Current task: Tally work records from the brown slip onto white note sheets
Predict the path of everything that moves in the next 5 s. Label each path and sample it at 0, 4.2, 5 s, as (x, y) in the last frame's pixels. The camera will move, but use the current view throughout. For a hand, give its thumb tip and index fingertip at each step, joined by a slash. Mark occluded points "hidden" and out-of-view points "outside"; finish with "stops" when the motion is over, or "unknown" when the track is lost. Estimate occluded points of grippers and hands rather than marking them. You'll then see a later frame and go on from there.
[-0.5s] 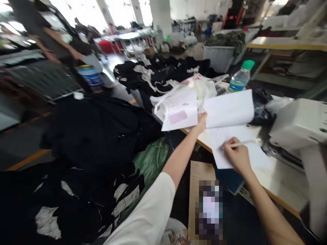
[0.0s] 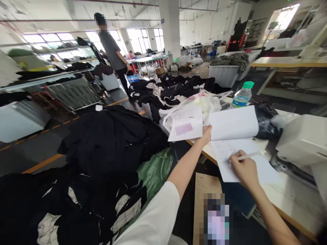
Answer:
white pen: (247, 157) (264, 153) (260, 153)
right hand: (231, 156)/(235, 160) (243, 153)/(248, 159) (241, 153)/(244, 159)

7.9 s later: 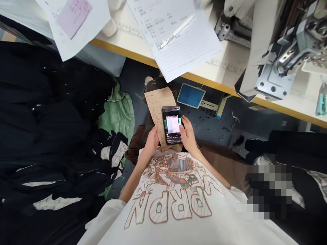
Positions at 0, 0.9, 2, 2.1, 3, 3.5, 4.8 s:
brown handwritten slip: (160, 117) (147, 133) hidden hidden (143, 115) (145, 110) (151, 111)
black smartphone: (173, 125) (174, 127) (180, 116) (186, 115) (181, 135) stops
left hand: (156, 123)/(162, 124) (162, 148)/(165, 140) unknown
right hand: (181, 126)/(179, 118) (184, 141)/(192, 110) (194, 115)/(187, 117) (199, 113)/(192, 116) (190, 132)/(186, 134) (192, 128)/(191, 134) (170, 135)/(175, 136)

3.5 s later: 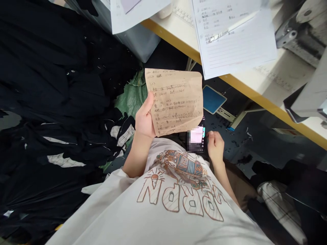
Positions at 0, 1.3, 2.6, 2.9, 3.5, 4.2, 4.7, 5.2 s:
brown handwritten slip: (175, 102) (181, 105) (176, 92) (177, 92) (175, 93) (172, 102) (174, 103) (175, 104)
black smartphone: (196, 135) (196, 135) (196, 134) (196, 134) (211, 131) (203, 102) (204, 100) (206, 100)
left hand: (146, 91)/(154, 79) (157, 85)/(168, 76) (151, 80)/(162, 72) (149, 79)/(166, 75) (146, 81)/(161, 77) (145, 81)/(164, 83) (152, 88)/(171, 89) (150, 89)/(166, 88)
right hand: (211, 133)/(207, 138) (195, 133)/(197, 135) (190, 139)/(214, 127) (185, 146)/(208, 133) (197, 144)/(219, 129) (189, 125)/(218, 99) (192, 123)/(220, 97) (193, 122)/(221, 99)

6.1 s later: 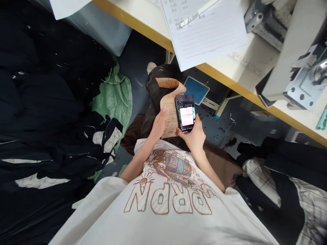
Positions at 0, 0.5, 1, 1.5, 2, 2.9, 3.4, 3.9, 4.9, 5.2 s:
white pen: (199, 12) (199, 12) (199, 12) (205, 8) hidden hidden hidden hidden hidden hidden
white lined note sheet: (203, 20) (203, 20) (203, 20) outside outside outside outside (208, 42) outside outside
brown handwritten slip: (170, 108) (173, 98) (173, 98) (173, 98) (173, 98) (173, 98) (173, 98) (173, 98) (170, 100) (169, 97)
black smartphone: (186, 114) (184, 119) (184, 119) (184, 118) (184, 118) (185, 118) (185, 117) (185, 117) (187, 117) (196, 117)
left hand: (166, 107)/(172, 111) (153, 98)/(152, 94) (192, 66)/(206, 30) (186, 45)/(197, 37) outside outside unknown
right hand: (179, 130)/(196, 115) (177, 131)/(194, 118) (178, 130)/(193, 118) (178, 130)/(194, 117) (178, 130)/(194, 118) (178, 130)/(194, 117) (178, 130)/(194, 116) (178, 130)/(193, 117) (180, 131)/(190, 117) (188, 131)/(198, 118)

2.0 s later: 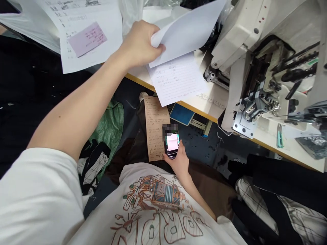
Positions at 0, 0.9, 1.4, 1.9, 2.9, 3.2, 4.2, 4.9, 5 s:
white lined note sheet: (186, 33) (183, 26) (182, 61) (181, 88) (167, 67) stops
brown handwritten slip: (156, 128) (156, 128) (156, 128) (156, 128) (156, 128) (154, 125) (147, 121) (147, 114) (151, 119)
black smartphone: (172, 142) (172, 142) (172, 140) (172, 141) (174, 141) (181, 141) (175, 150) (168, 151) (168, 151)
left hand: (162, 54)/(158, 52) (159, 45)/(150, 42) unknown
right hand: (166, 154)/(180, 141) (166, 154)/(180, 140) (165, 154)/(180, 139) (165, 154)/(180, 140) (167, 155)/(176, 141) (174, 154)/(184, 141) (171, 165)/(183, 147) (185, 117)/(180, 106) (185, 84)/(181, 72)

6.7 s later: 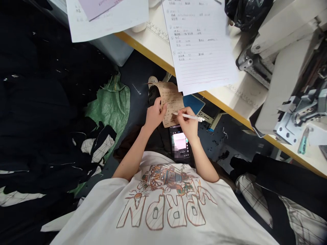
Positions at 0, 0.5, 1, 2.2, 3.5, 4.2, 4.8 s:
white pen: (189, 116) (197, 118) (186, 120) (188, 120) (180, 116) (177, 117) (181, 119)
brown handwritten slip: (171, 103) (168, 104) (166, 110) (169, 109) (170, 111) stops
left hand: (166, 105)/(165, 101) (161, 104)/(162, 103) (167, 119)/(169, 122) (162, 109)/(161, 115) (165, 114)/(161, 123) stops
right hand: (178, 112)/(179, 116) (188, 111)/(187, 111) (180, 118)/(176, 116) (181, 119)/(177, 113) (179, 117)/(178, 116) (175, 117)/(174, 118) (181, 122)/(177, 118)

